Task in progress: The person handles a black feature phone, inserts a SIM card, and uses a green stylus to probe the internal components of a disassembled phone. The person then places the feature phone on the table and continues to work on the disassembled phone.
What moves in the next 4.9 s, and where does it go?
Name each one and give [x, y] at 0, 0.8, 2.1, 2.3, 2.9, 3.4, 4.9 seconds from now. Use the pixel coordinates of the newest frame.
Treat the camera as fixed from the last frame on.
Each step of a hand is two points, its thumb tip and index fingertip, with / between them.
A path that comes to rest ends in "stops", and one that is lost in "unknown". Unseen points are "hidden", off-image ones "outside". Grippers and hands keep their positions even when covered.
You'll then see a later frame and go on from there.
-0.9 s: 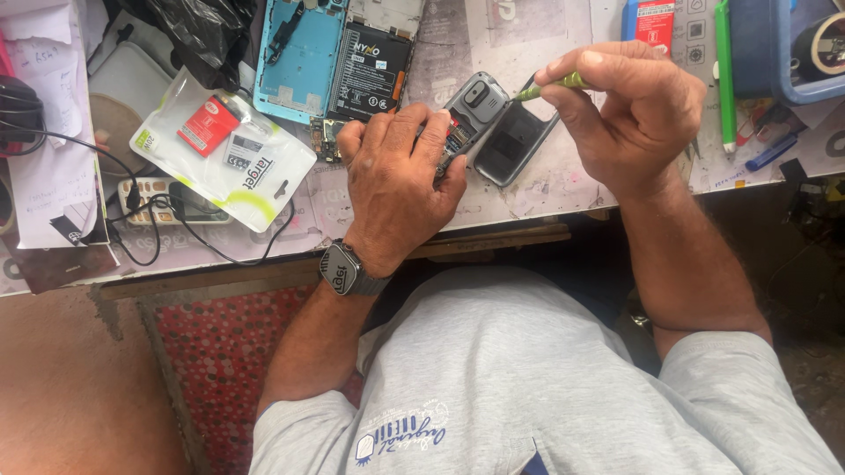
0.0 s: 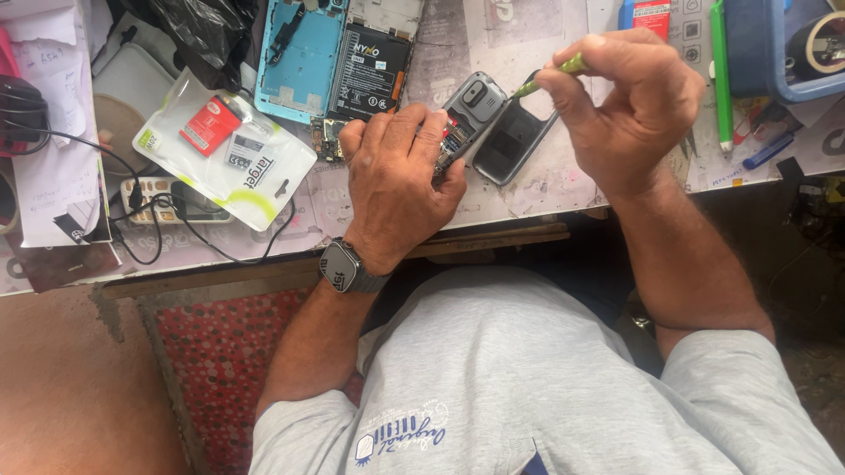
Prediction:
green precision screwdriver: [547, 79] [526, 82] [530, 78] [526, 78] [529, 75] [528, 71] [529, 65]
left hand: [458, 161]/[442, 114] [458, 154]/[438, 108] [458, 154]/[437, 108] [459, 152]/[437, 108] [465, 150]/[420, 71] [473, 153]/[417, 73] [467, 170]/[408, 111]
right hand: [539, 78]/[584, 50] [513, 94]/[529, 67] [517, 94]/[536, 58] [515, 89]/[536, 59] [525, 88]/[548, 52] [523, 97]/[545, 41] [533, 79]/[540, 30]

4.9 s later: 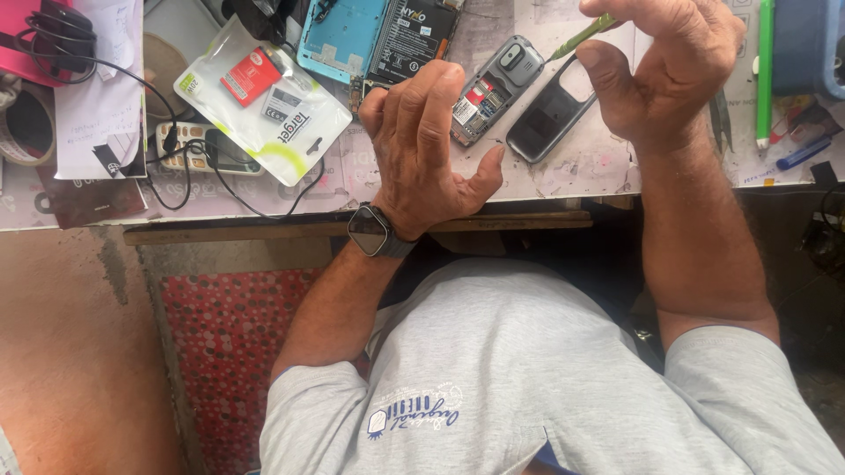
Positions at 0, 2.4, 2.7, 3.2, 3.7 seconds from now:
left hand: [498, 145]/[451, 75] [433, 116]/[439, 63] [480, 115]/[483, 78] [486, 118]/[483, 80] [491, 119]/[482, 74]
right hand: [581, 52]/[594, 3] [590, 31]/outside [593, 21]/[600, 2] [593, 15]/[599, 5] [584, 16]/outside

